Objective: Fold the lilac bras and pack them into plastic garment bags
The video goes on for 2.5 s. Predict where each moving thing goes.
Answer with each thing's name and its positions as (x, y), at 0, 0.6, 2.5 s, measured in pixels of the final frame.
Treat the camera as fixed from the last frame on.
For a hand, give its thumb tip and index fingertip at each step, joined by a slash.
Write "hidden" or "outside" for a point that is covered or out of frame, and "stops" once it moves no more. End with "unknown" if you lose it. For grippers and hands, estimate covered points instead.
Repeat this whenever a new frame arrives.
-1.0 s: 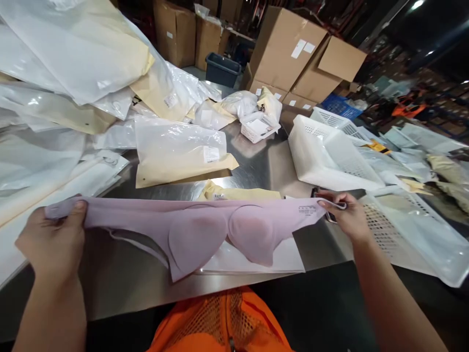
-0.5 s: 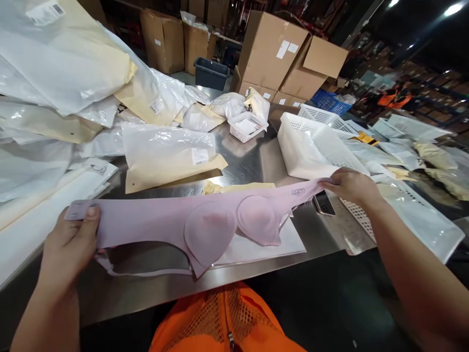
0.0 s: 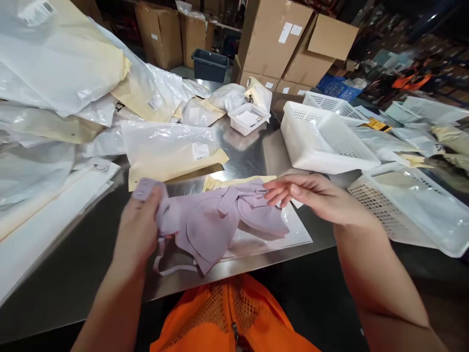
translucent and yellow plastic garment bag: (255, 240) (255, 240) (248, 205)
left hand: (163, 186)/(166, 195) (207, 195)/(210, 193) (254, 234)/(259, 243)
right hand: (284, 189)/(262, 188) (251, 216)/(248, 215) unknown

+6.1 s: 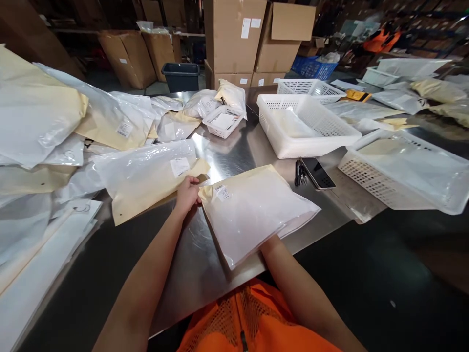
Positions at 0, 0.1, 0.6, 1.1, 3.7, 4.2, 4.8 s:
translucent and yellow plastic garment bag: (255, 211) (252, 213) (252, 212) (240, 202) (288, 220) outside hidden
left hand: (197, 189)/(198, 181) (197, 189)/(201, 187) (199, 185)/(197, 190) (241, 233)/(238, 236) unknown

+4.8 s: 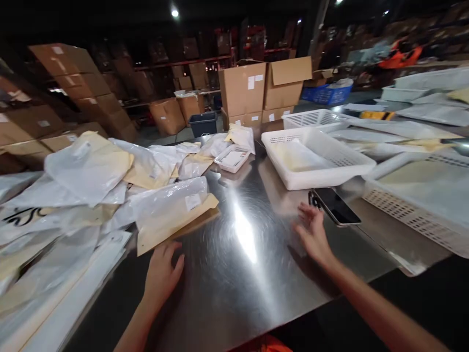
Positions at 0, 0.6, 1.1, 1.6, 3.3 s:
translucent and yellow plastic garment bag: (172, 212) (227, 256) (202, 287) (194, 271) (227, 251)
left hand: (181, 256)/(182, 249) (170, 265)/(197, 252) (185, 242)/(179, 224) (201, 335)/(226, 321) (205, 295)/(201, 305)
right hand: (291, 219)/(303, 207) (275, 246)/(280, 232) (237, 263)/(242, 255) (248, 238)/(249, 228) (269, 253)/(286, 236)

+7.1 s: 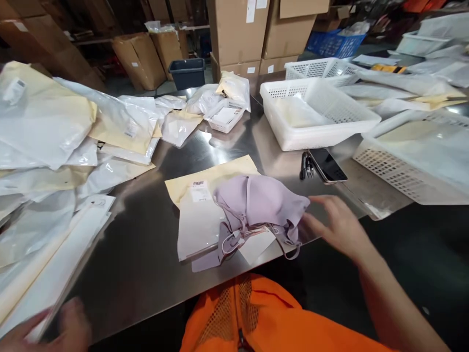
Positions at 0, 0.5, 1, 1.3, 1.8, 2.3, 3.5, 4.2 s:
lilac bra: (256, 210) (269, 210) (227, 194) (221, 208) (226, 207) (226, 208) (226, 208) (226, 212)
right hand: (305, 212)/(306, 198) (336, 197)/(326, 206) unknown

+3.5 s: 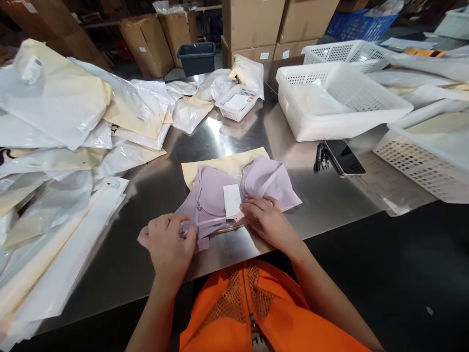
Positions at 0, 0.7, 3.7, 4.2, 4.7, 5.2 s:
lilac bra: (238, 196) (239, 199) (249, 198) (241, 206) (235, 212) (245, 207)
left hand: (192, 221)/(190, 221) (233, 224)/(234, 226) unknown
right hand: (251, 217)/(240, 208) (263, 214)/(261, 220) (312, 197)/(311, 198) unknown

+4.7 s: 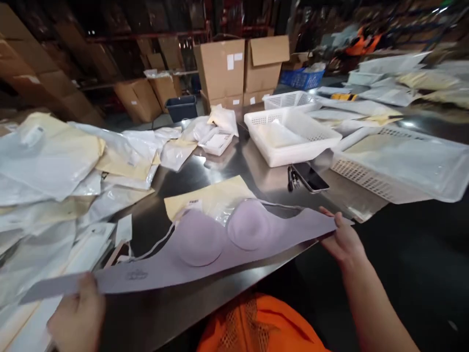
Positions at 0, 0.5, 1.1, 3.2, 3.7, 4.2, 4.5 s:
translucent and yellow plastic garment bag: (214, 210) (214, 210) (214, 210) (241, 225) (257, 241) (256, 242) (259, 238)
lilac bra: (224, 244) (230, 236) (220, 236) hidden hidden hidden hidden
right hand: (333, 213)/(321, 211) (328, 192)/(310, 186) (227, 256)/(216, 222) unknown

